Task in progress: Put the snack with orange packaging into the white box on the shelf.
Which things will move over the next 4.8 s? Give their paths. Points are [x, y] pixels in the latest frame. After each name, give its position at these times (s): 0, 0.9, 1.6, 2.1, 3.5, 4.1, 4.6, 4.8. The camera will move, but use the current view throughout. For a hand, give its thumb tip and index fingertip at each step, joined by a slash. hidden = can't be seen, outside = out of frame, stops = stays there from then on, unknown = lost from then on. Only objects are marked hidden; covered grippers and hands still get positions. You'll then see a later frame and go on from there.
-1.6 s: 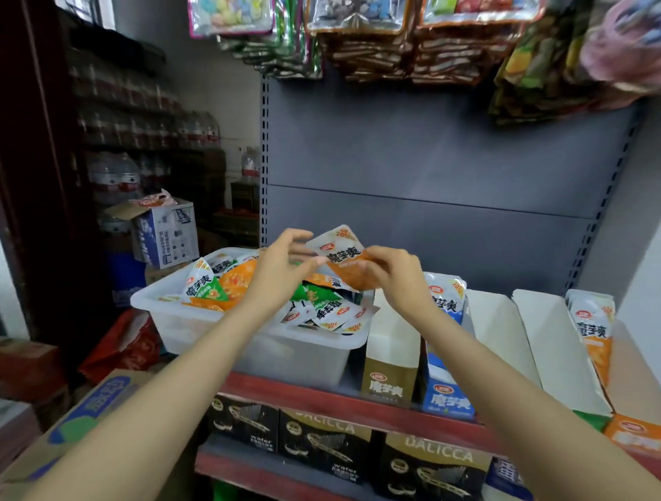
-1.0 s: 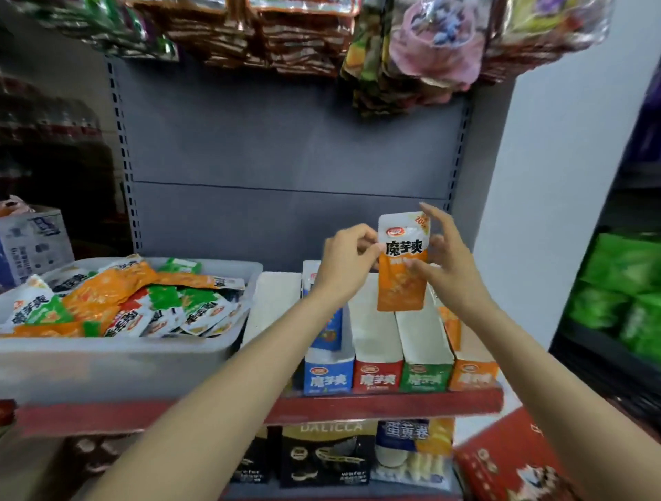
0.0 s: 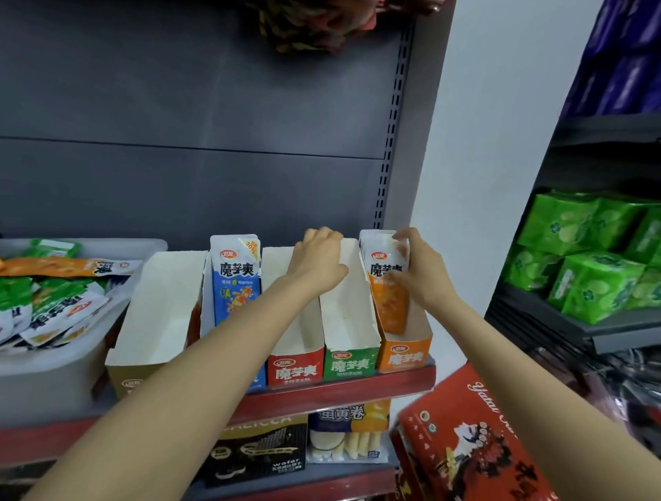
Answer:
orange snack packet: [388, 284] [378, 269] [378, 269] [378, 269] [378, 269] hidden hidden hidden
orange snack packet: [67, 268] [67, 268] [67, 268] [7, 269] [404, 249] [387, 287] stops
left hand: [341, 260]/[338, 229] [302, 240]/[310, 228] [10, 294]/[4, 252] outside [334, 263]/[342, 225] [343, 262]/[341, 230] stops
right hand: [386, 270]/[394, 238] [321, 256]/[314, 240] [46, 283]/[73, 241] [42, 273]/[52, 269] [404, 240]/[420, 192] [377, 268]/[381, 242] [378, 242]/[375, 241] [382, 250]/[377, 250]

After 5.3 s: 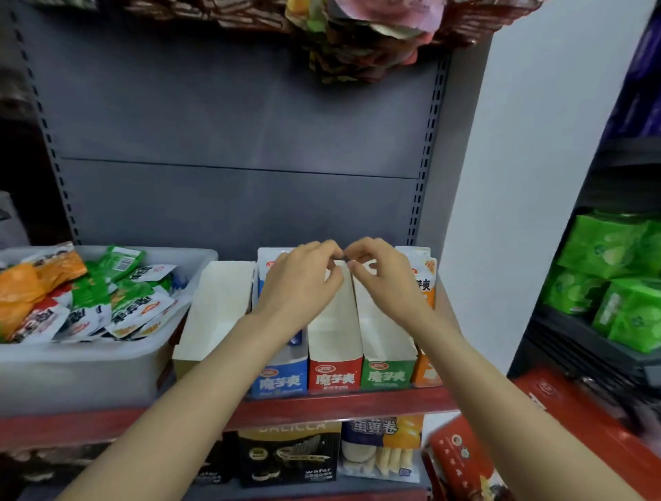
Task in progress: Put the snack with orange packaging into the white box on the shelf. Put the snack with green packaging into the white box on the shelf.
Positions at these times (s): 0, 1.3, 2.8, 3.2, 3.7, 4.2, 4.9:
orange snack packet: [23, 284] [58, 300] [399, 250] [437, 258] [425, 302] [415, 311] [415, 311]
orange snack packet: hidden hidden [3, 293] [3, 293] [3, 293] [3, 293] outside
left hand: [338, 257]/[343, 248] [33, 279]/[41, 277] [388, 261]/[370, 198] [415, 248]/[416, 241] [407, 271]/[406, 254] [301, 257]/[306, 242] [17, 311]/outside
right hand: [350, 260]/[342, 252] [51, 302]/[61, 281] [400, 266]/[414, 201] [435, 267]/[463, 216] [426, 276]/[428, 259] [314, 272]/[303, 257] [37, 324]/[56, 278]

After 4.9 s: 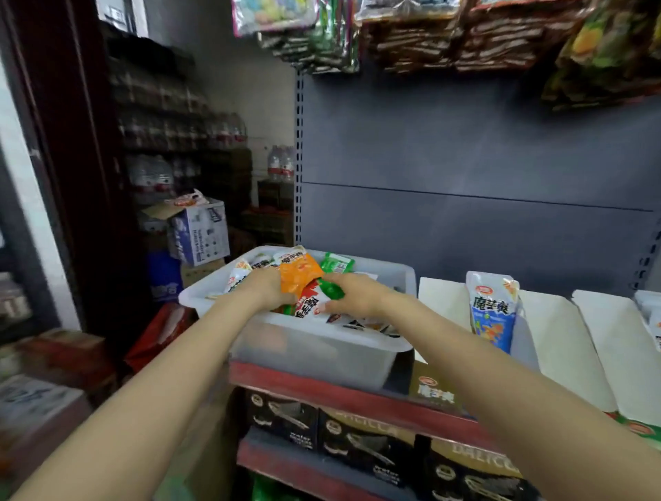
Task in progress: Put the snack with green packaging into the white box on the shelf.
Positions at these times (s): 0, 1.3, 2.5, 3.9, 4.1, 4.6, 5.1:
orange snack packet: [296, 273] [501, 276] outside outside stops
orange snack packet: hidden [358, 275] [358, 275] [358, 275] [316, 268] [313, 269] [444, 277]
left hand: [297, 295]/[279, 291] [451, 251]/[442, 239] outside [317, 276]/[310, 269] [310, 292]/[288, 290] [305, 257]/[300, 263] [426, 278]/[422, 261]
right hand: [316, 308]/[318, 274] [511, 289]/[523, 277] outside [348, 292]/[353, 264] [326, 307]/[336, 283] [327, 290]/[333, 279] [435, 282]/[432, 251]

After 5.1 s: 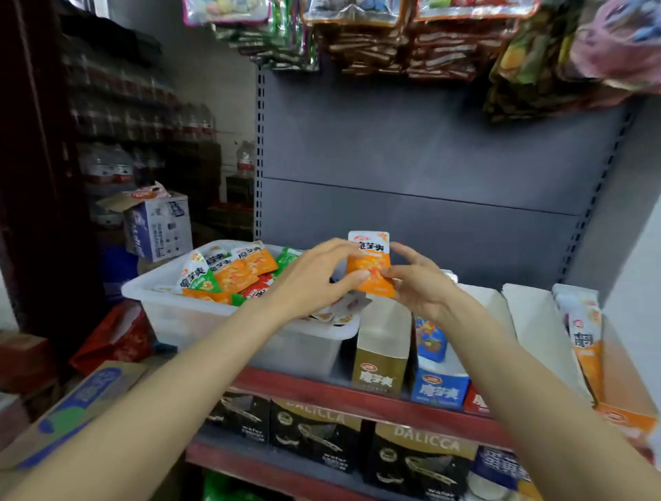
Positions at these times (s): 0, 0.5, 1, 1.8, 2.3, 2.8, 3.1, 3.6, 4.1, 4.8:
orange snack packet: [370, 263] [583, 285] [630, 323] [599, 372] stops
orange snack packet: [231, 273] [231, 273] [231, 273] [231, 273] [242, 268] [253, 262] [266, 264] [366, 251] [557, 284] [612, 331]
left hand: [367, 269]/[366, 254] [553, 305]/[537, 235] [602, 306]/[610, 256] [545, 297]/[542, 291] [290, 261]/[288, 256] [259, 273]/[246, 275] [267, 245]/[260, 264] [381, 275]/[379, 275] [543, 313]/[523, 246] [596, 332]/[590, 270]
right hand: [379, 274]/[378, 245] [562, 295]/[562, 275] [619, 325]/[622, 305] [543, 309]/[534, 288] [314, 278]/[321, 255] [264, 298]/[277, 270] [287, 257]/[292, 259] [375, 266]/[366, 256] [559, 292]/[577, 257] [604, 337]/[627, 280]

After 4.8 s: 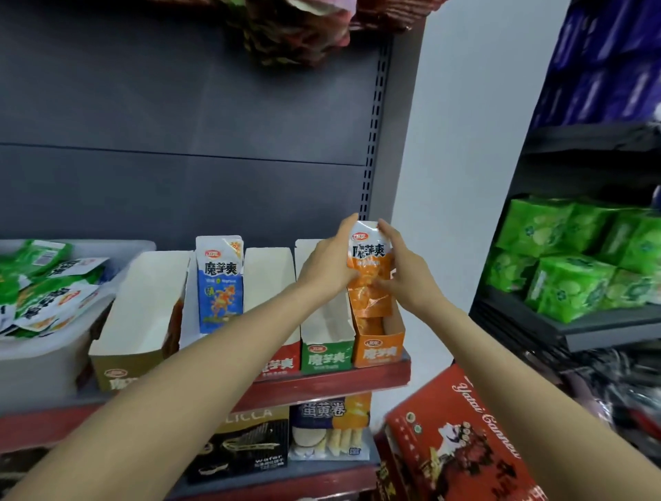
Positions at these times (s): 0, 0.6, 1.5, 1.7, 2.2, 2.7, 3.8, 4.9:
orange snack packet: [370, 269] [368, 308] [368, 308] [368, 308] [368, 308] [368, 308] [368, 308] hidden
orange snack packet: outside outside outside outside outside [109, 221] [375, 254] [348, 306]
left hand: [363, 271]/[354, 215] [293, 251]/[298, 239] outside outside outside [105, 236]/[93, 177] [363, 253]/[358, 252] [25, 268]/[32, 261]
right hand: [368, 275]/[380, 219] [311, 266]/[308, 240] outside outside outside [132, 233]/[146, 188] [386, 261]/[391, 244] [76, 270]/[71, 254]

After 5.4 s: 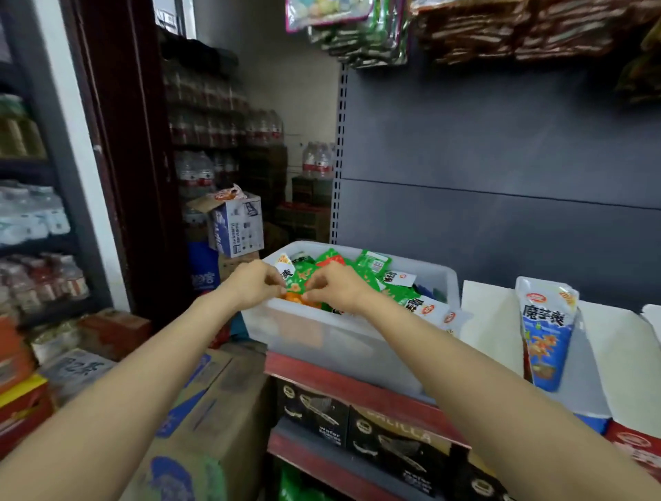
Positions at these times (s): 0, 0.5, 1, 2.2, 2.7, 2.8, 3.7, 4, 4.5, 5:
orange snack packet: [299, 299] [327, 254] [524, 272] outside outside outside hidden hidden hidden hidden
green snack packet: [287, 272] [287, 272] [287, 272] [287, 272] [287, 272] [287, 272] [287, 272] [286, 277] [287, 276] [318, 276]
left hand: [283, 290]/[285, 287] [305, 259]/[275, 231] [486, 270]/[480, 241] outside outside outside [289, 278]/[280, 247] [279, 266]/[280, 253] [286, 251]/[281, 249] [295, 245]/[292, 246]
right hand: [305, 297]/[308, 298] [356, 249]/[358, 254] [527, 291]/[538, 236] outside outside outside [328, 295]/[329, 263] [327, 301]/[329, 275] [311, 306]/[324, 301] [369, 264]/[370, 274]

